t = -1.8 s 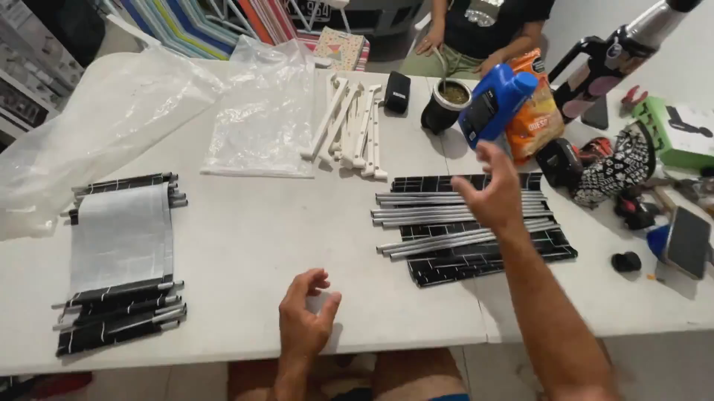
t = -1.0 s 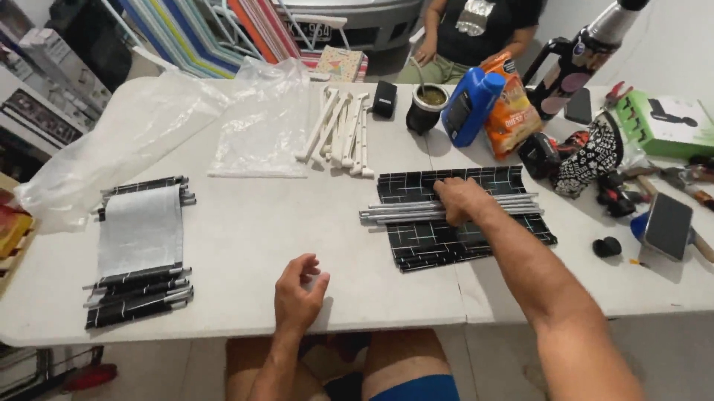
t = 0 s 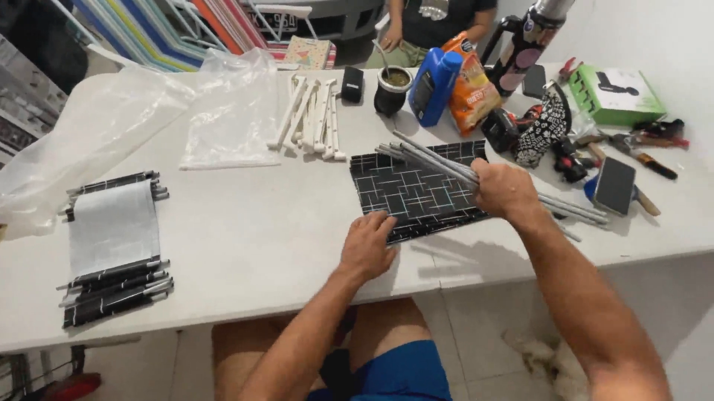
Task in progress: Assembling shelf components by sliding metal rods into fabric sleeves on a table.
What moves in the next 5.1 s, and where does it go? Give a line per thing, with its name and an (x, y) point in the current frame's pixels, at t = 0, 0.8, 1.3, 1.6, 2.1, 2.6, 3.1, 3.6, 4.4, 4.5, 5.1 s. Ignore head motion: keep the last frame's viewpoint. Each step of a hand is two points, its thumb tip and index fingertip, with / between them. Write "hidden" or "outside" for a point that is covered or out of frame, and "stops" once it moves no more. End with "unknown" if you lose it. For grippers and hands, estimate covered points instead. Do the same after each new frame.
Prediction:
bundle of metal rods: (491, 186) (573, 221) (491, 207) (459, 186) (469, 186) (474, 190) stops
stack of black patterned fabric panels: (424, 192) (405, 225) (320, 242) (318, 239) (310, 242) stops
black patterned fabric panel with grey backing: hidden (406, 225) (320, 240) (318, 237) (311, 235) (299, 233) (298, 231) (293, 227) (290, 226) (290, 226) (281, 229)
silver metal rod: hidden hidden hidden hidden hidden (449, 282) (471, 281) (470, 312) (472, 313) (473, 313) (458, 277)
left hand: (393, 248)/(395, 220) (311, 231)/(323, 210) (250, 215)/(256, 209) (251, 221)/(254, 198) (346, 270)/(355, 269) (367, 278)/(367, 267) (352, 264)/(353, 259) (346, 265)/(345, 261) (342, 262)/(342, 258) (341, 262)/(341, 258) (334, 280)/(346, 275)
right hand: (480, 185)/(479, 178) (554, 224)/(566, 225) (469, 205)/(477, 191) (455, 195)/(460, 177) (463, 172)/(472, 176) (432, 275)/(427, 267) (455, 272)/(450, 260) (448, 307)/(443, 292) (450, 308)/(444, 293) (451, 310)/(444, 294) (441, 281)/(435, 271)

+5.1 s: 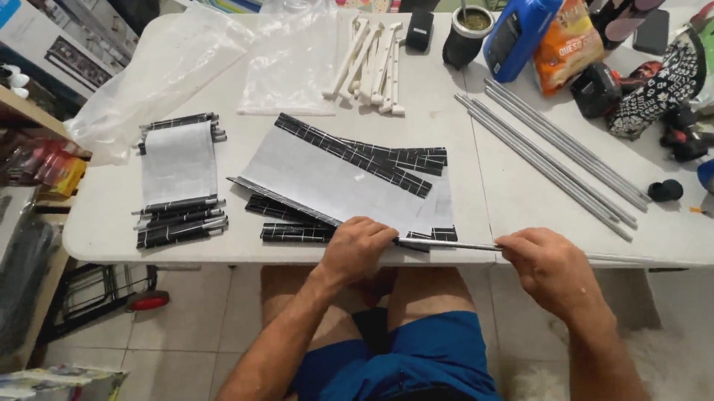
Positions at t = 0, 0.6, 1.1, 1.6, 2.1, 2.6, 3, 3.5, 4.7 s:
black patterned fabric panel with grey backing: (335, 180) (340, 187) (327, 193) (349, 194) (351, 190) (349, 190) (338, 186) stops
silver metal rod: (524, 252) (530, 270) (431, 236) (364, 223) (354, 218) (351, 222) (325, 226) stops
left hand: (384, 239)/(397, 235) (422, 247)/(416, 237) (390, 227)/(397, 229) (417, 229)/(419, 232) (422, 232)/(420, 236) (418, 242)/(416, 243) (392, 262)/(394, 250) (419, 186)/(419, 177) (414, 176)/(424, 170)
right hand: (504, 254)/(498, 242) (477, 257)/(473, 246) (512, 256)/(524, 255) (466, 245)/(451, 222) (451, 246)/(437, 221) (439, 251)/(434, 223) (547, 189)/(557, 177) (542, 186)/(556, 176) (549, 191)/(545, 189)

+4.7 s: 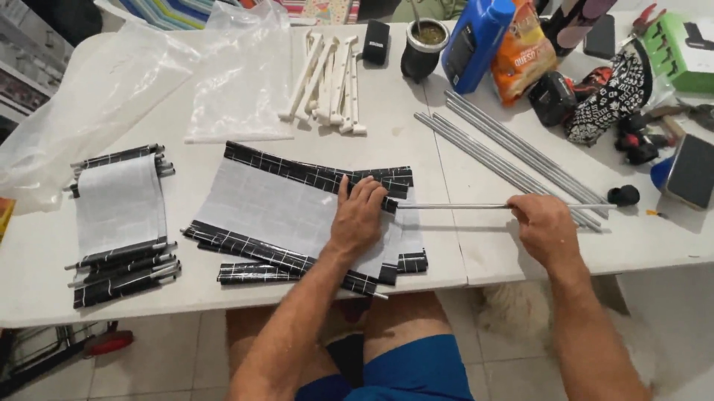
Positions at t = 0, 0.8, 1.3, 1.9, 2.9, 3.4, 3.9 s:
silver metal rod: (508, 206) (503, 201) (500, 198) (501, 194) (499, 192) (506, 196) (476, 206)
left hand: (375, 202)/(386, 194) (382, 211)/(383, 197) (381, 212)/(383, 196) (382, 211)/(382, 198) (381, 212)/(381, 198) (387, 202)/(382, 196) (413, 202)/(406, 196)
right hand: (512, 207)/(508, 205) (509, 203)/(504, 196) (509, 200)/(503, 196) (507, 194)/(502, 189) (505, 192)/(500, 187) (507, 195)/(504, 192) (491, 215)/(487, 208)

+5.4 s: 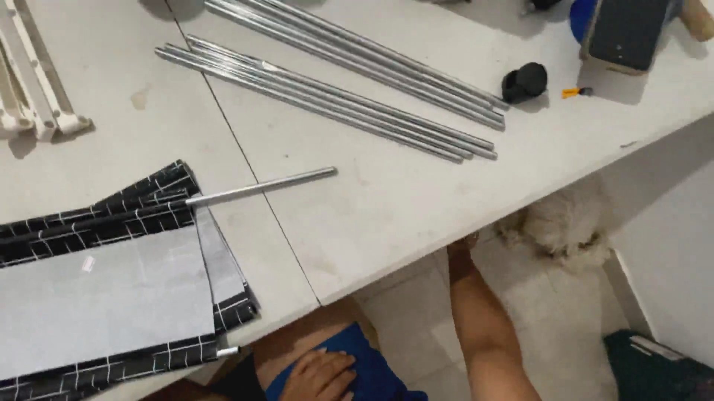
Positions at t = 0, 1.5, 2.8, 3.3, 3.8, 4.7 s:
black patterned fabric panel with grey backing: (95, 303) (67, 312) hidden (57, 359) (99, 332) (119, 238)
silver metal rod: (145, 212) (102, 206) hidden hidden hidden hidden
left hand: (354, 387)/(357, 372) (168, 380)/(133, 349) unknown
right hand: (417, 233)/(424, 225) (192, 258)/(190, 205) (197, 342)/(218, 262) outside outside/(218, 367) (251, 314)/(264, 326)

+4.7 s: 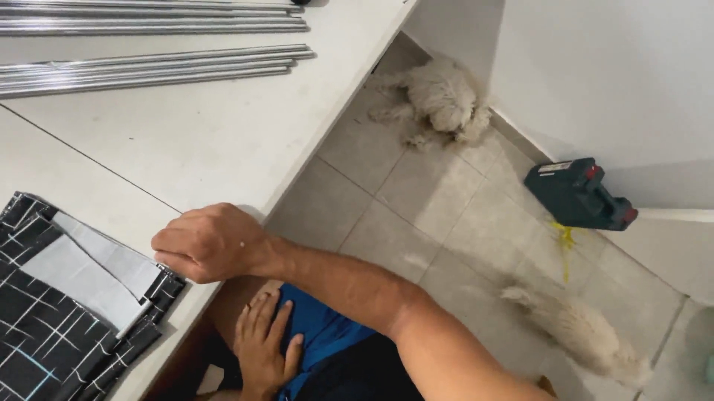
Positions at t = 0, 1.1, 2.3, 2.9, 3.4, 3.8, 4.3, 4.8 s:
left hand: (299, 333)/(290, 301) (297, 333)/(289, 302) (299, 331)/(290, 301) (298, 331)/(289, 301) (298, 337)/(287, 307) (300, 331)/(290, 302) (300, 307)/(298, 284) (287, 356)/(287, 314)
right hand: (157, 249)/(179, 255) (166, 222)/(162, 205) (167, 227)/(169, 222) (167, 226)/(170, 223) (199, 197)/(180, 162) (253, 140)/(199, 120) (168, 218)/(169, 197) (164, 241)/(171, 231)

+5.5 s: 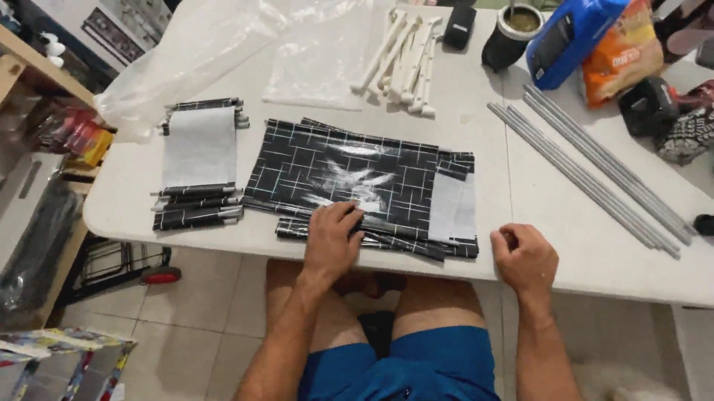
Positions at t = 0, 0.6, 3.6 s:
right hand: (494, 233)/(502, 234) (499, 232)/(500, 236) (490, 372)/(498, 367)

